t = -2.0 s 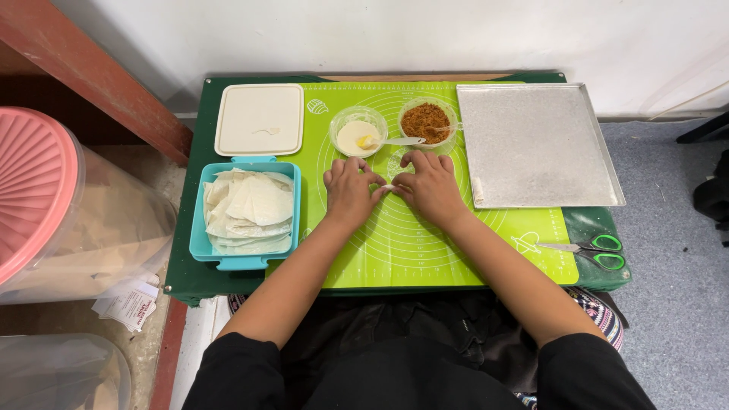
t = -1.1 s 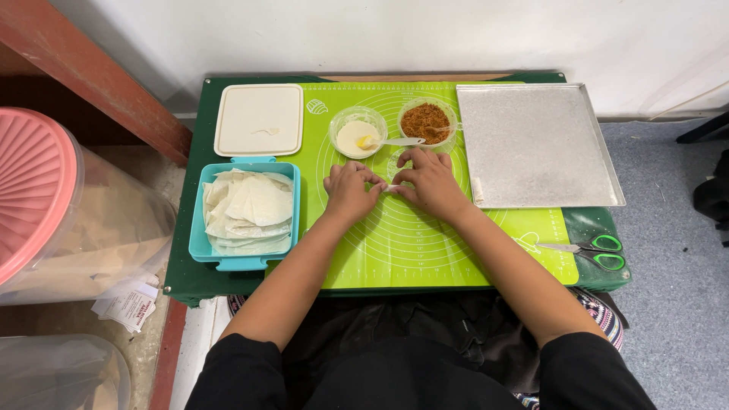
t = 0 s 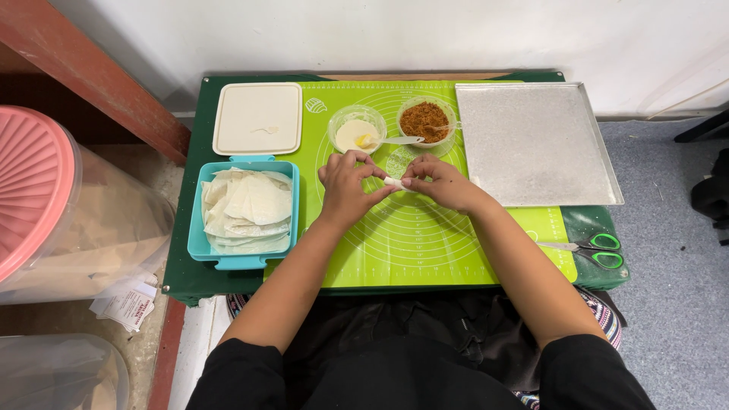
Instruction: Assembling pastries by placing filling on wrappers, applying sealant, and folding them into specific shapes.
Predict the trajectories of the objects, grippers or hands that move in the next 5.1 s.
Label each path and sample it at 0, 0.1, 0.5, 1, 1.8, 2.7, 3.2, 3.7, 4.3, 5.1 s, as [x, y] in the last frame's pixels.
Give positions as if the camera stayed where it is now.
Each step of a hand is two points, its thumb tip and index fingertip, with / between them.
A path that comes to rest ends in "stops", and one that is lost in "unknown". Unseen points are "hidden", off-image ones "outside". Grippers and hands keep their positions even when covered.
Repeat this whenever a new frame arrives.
white pastry wrapper with filling: [394, 182] [396, 182] [398, 184] [398, 177] [396, 168] [490, 179] [488, 187] stops
left hand: [393, 186]/[384, 179] [396, 183]/[386, 172] [397, 183]/[388, 181] [389, 175]/[383, 178] [391, 179]/[385, 175] [376, 190]/[365, 188] [376, 190]/[363, 188] [375, 190]/[364, 188] [375, 190]/[364, 188] [472, 191]/[474, 176]
right hand: [404, 181]/[404, 183] [406, 182]/[404, 184] [401, 173]/[404, 187] [401, 179]/[400, 172] [402, 168]/[404, 163] [492, 170]/[497, 170] [491, 179]/[495, 181] [488, 181]/[492, 184] [491, 181]/[494, 183] [498, 188]/[500, 189]

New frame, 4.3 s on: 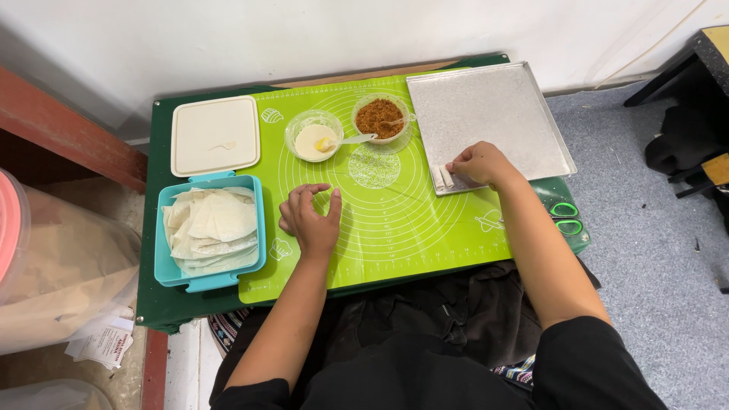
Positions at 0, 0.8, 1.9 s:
left hand: [337, 192]/[326, 192] [433, 180]/[433, 165] [439, 183]/[429, 165]

